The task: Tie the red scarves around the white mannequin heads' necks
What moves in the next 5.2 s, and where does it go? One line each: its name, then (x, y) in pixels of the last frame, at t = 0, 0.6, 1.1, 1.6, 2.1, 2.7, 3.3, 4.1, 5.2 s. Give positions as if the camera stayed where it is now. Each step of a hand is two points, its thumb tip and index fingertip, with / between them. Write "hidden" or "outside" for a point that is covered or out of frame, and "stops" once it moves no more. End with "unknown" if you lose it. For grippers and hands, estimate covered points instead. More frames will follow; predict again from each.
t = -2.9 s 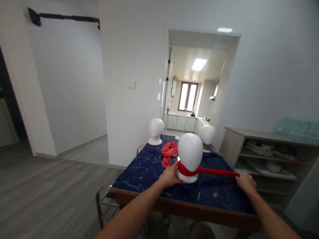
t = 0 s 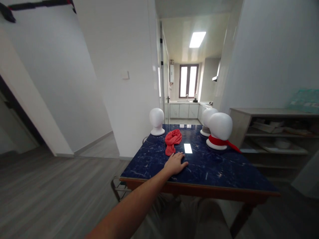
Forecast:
white mannequin head: (157, 121) (157, 121) (157, 121) (157, 121) (158, 120) (179, 128) (187, 141) stops
coral red scarf: (172, 140) (172, 140) (172, 140) (172, 140) (172, 140) (172, 140) (172, 140) (165, 142) (180, 128)
left hand: (189, 164)/(186, 156) (187, 163)/(186, 157) (158, 142)/(158, 144) (156, 135)/(148, 130) (159, 129)/(152, 125) (182, 144)/(175, 136) (182, 161)/(179, 146) (161, 133)/(161, 134) (184, 60)/(191, 75)

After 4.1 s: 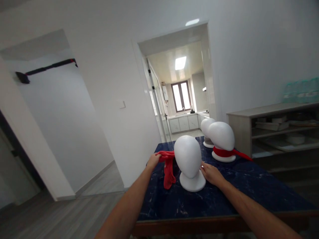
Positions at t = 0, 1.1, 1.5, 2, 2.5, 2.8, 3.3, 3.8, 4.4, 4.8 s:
coral red scarf: (168, 163) (175, 153) (197, 159) (204, 126) (209, 166) (211, 177) (210, 180) (194, 186) (194, 188) (195, 189)
left hand: (162, 155)/(163, 156) (162, 91)/(174, 101) (184, 92)/(195, 97) (161, 114)/(166, 113) (157, 152)/(163, 147) (165, 174)/(166, 170) (189, 184)/(194, 184) (193, 185)/(195, 182) (197, 187)/(192, 175) (196, 186)/(191, 172)
right hand: (201, 167)/(199, 167) (173, 158)/(182, 130) (196, 190)/(183, 169) (219, 134)/(222, 133) (205, 156)/(202, 151) (208, 167)/(206, 161) (206, 168)/(203, 161) (196, 182)/(196, 178) (195, 186)/(193, 180) (190, 183)/(191, 176)

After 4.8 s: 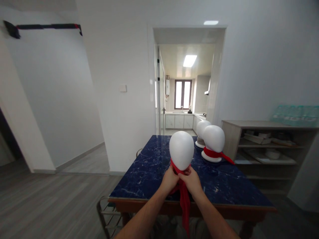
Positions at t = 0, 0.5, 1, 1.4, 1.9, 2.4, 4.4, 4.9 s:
white mannequin head: (181, 153) (181, 153) (181, 153) (181, 153) (181, 153) (183, 155) (245, 148) (237, 159)
coral red scarf: (181, 179) (180, 177) (180, 175) (183, 177) (184, 176) (186, 177) (235, 165) (229, 174)
left hand: (183, 176)/(181, 165) (177, 175)/(178, 170) (179, 173)/(181, 167) (180, 174)/(180, 169) (179, 175)/(177, 171) (182, 185)/(175, 160) (182, 183)/(179, 165) (181, 182)/(179, 169)
right hand: (178, 173)/(181, 168) (186, 176)/(184, 167) (181, 183)/(179, 177) (186, 178)/(183, 183) (191, 179)/(191, 186) (195, 184)/(197, 189) (235, 163)/(244, 155) (232, 173)/(237, 165)

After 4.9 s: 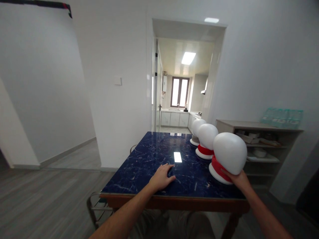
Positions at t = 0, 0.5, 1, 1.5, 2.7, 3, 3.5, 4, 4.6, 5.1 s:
coral red scarf: (221, 171) (222, 171) (230, 175) stops
left hand: (175, 178)/(173, 166) (175, 179)/(175, 171) stops
right hand: (223, 170)/(228, 163) (223, 171)/(231, 166) (211, 187)/(211, 189) (189, 162)/(189, 162) (190, 163)/(191, 165) stops

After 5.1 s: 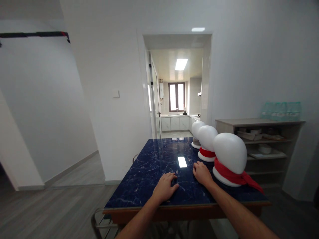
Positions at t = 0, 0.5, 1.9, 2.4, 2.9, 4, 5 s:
white mannequin head: (229, 157) (229, 157) (229, 157) (215, 154) (204, 152) (172, 151) (172, 151)
coral red scarf: (233, 177) (233, 177) (233, 177) (215, 175) (203, 173) (176, 168) (176, 168)
left hand: (177, 185)/(178, 178) (178, 185)/(178, 179) (178, 185)/(178, 179) (178, 185)/(178, 178) (176, 182)/(174, 172) (171, 179)/(166, 169) (171, 179)/(166, 169)
right hand: (195, 168)/(194, 169) (195, 167)/(194, 169) (201, 148)/(200, 143) unknown

